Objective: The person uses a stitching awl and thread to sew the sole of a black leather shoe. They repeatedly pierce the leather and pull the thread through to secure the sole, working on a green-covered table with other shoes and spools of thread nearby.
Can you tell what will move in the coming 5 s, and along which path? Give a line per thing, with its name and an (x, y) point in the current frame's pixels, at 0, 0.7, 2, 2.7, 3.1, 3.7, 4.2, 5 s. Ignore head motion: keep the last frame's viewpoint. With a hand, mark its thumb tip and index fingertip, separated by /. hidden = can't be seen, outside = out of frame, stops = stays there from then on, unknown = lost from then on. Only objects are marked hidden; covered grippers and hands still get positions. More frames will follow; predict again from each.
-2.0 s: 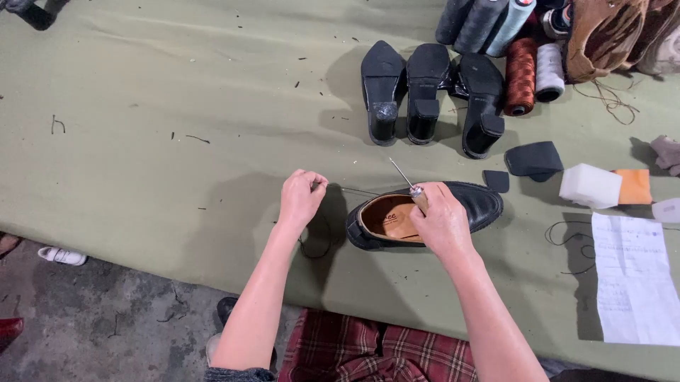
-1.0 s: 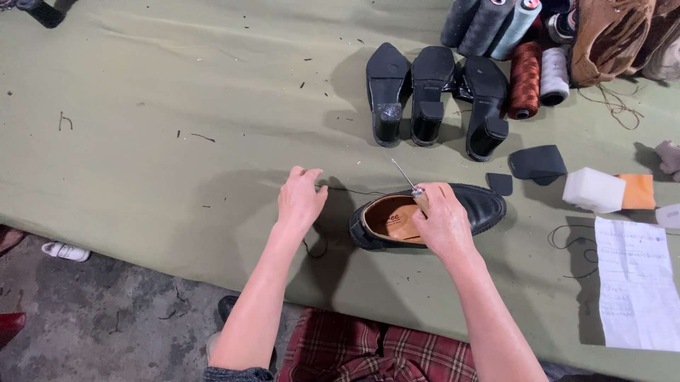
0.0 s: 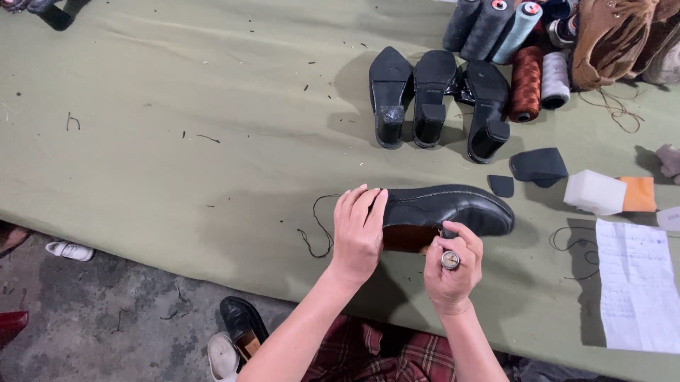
black leather loafer: (432, 214) (421, 230) (423, 243) stops
wooden-handled stitching awl: (449, 259) (437, 266) (424, 271) stops
black stitching thread: (317, 221) (317, 221) (317, 221) (317, 221) (312, 220) (311, 217) (311, 218) (302, 239)
left hand: (376, 209)/(384, 192) (375, 243)/(384, 241) (365, 265)/(361, 256) (365, 223)/(373, 232) (369, 226)/(372, 231) (364, 221)/(373, 230) (370, 218)/(376, 230) (374, 230)/(381, 228)
right hand: (440, 238)/(440, 243) (426, 262)/(435, 265) (421, 280)/(428, 277) stops

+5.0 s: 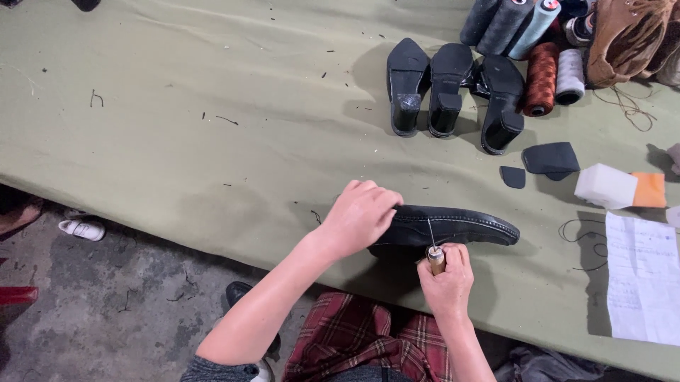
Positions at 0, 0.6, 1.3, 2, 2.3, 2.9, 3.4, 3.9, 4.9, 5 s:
black leather loafer: (436, 226) (435, 225) (434, 222) (436, 223) (436, 216) (432, 208) (426, 198) stops
wooden-handled stitching awl: (436, 253) (436, 250) (436, 249) (441, 255) (435, 265) (441, 267) (422, 248) (438, 244) (401, 204) (401, 204)
black stitching thread: (317, 216) (282, 209) (296, 215) stops
left hand: (388, 209)/(396, 207) (269, 200)/(272, 195) (383, 232)/(386, 202) (378, 222)/(385, 204) (383, 220)/(385, 197) (380, 214)/(379, 193) (372, 196)/(378, 187) (367, 192)/(372, 192) (374, 184)/(377, 182) (373, 183)/(377, 181)
right hand: (433, 263)/(438, 259) (430, 257)/(438, 258) (427, 255)/(438, 253) (424, 257)/(437, 263) (417, 272)/(426, 265) (436, 282)/(438, 259) (425, 260)/(422, 237) (437, 256)/(439, 237) (405, 210)/(409, 212) (404, 211)/(406, 209)

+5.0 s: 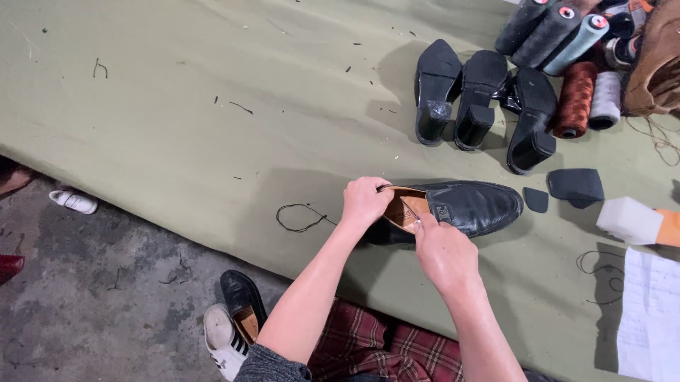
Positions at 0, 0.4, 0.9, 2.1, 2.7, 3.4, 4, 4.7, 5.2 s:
black leather loafer: (441, 210) (441, 210) (439, 209) (455, 208) (454, 215) (451, 213) (482, 238) (501, 231) (498, 229)
wooden-handled stitching awl: (419, 220) (416, 217) (415, 214) (424, 205) (429, 205) (422, 213) (455, 235) (475, 242) (472, 233)
left hand: (390, 193)/(393, 190) (390, 191)/(393, 189) (391, 193)/(392, 191) (409, 186)/(414, 184) (411, 187)/(416, 184) (407, 188)/(411, 186) (437, 199)/(450, 196) (454, 198)/(468, 196) (451, 194)/(463, 191)
right hand: (422, 228)/(423, 225) (418, 225)/(420, 221) (417, 228)/(419, 221) (429, 225)/(431, 221) (431, 227)/(433, 217) (424, 230)/(427, 217) (458, 246)/(460, 232) (472, 253)/(478, 235) (472, 243)/(476, 227)

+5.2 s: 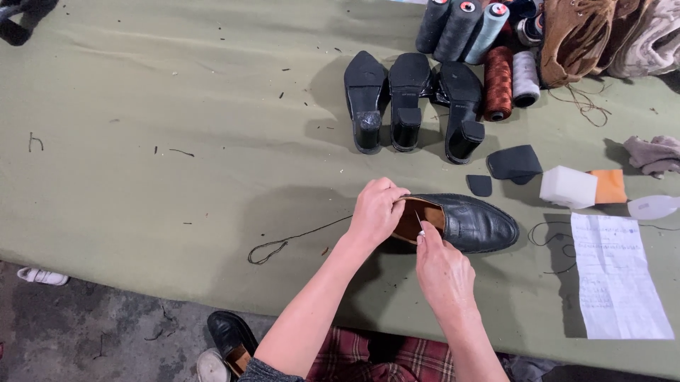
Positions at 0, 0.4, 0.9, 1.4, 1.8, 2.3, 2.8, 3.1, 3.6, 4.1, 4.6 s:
wooden-handled stitching awl: (422, 231) (420, 228) (416, 224) (416, 225) (417, 225) (417, 224) (417, 223) (420, 221) (436, 214) (430, 210) (429, 212)
right hand: (422, 241)/(425, 224) (420, 237)/(422, 225) (418, 234)/(418, 223) (418, 235)/(417, 223) (419, 234)/(418, 222) (419, 232)/(416, 222) (421, 232)/(418, 222) (425, 229)/(421, 223) (445, 227)/(438, 213) (435, 218)/(442, 213) (429, 220)/(438, 211)

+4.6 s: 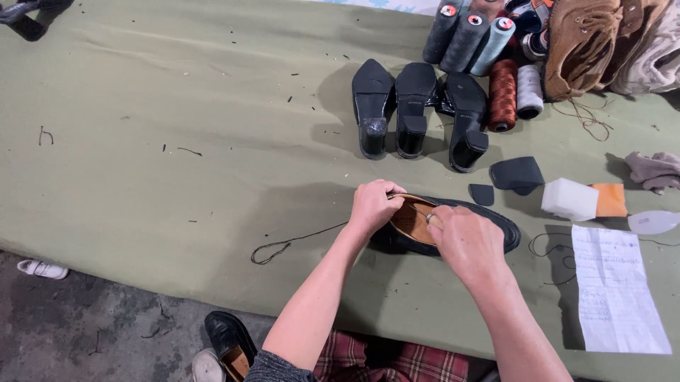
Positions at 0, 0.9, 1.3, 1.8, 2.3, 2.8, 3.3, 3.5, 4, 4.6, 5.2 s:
wooden-handled stitching awl: (430, 219) (437, 210) (444, 219) (457, 210) (434, 246) (423, 237) (417, 232) stops
right hand: (430, 227)/(440, 218) (437, 217)/(439, 203) (444, 229)/(449, 212) (469, 209)/(455, 199) (430, 252)/(431, 223) (417, 243)/(416, 222) (416, 236)/(411, 219) stops

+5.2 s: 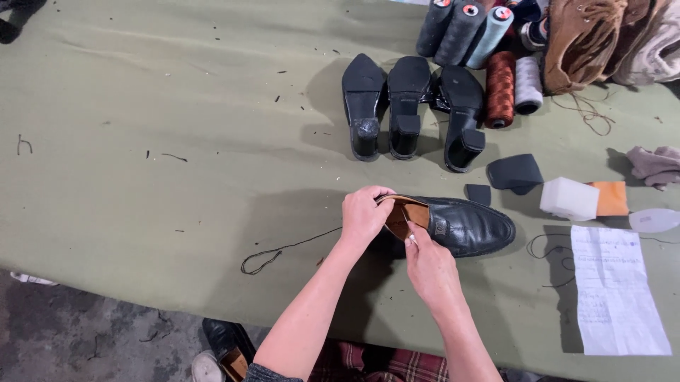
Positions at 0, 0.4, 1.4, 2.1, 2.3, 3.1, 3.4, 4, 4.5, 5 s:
wooden-handled stitching awl: (411, 236) (408, 219) stops

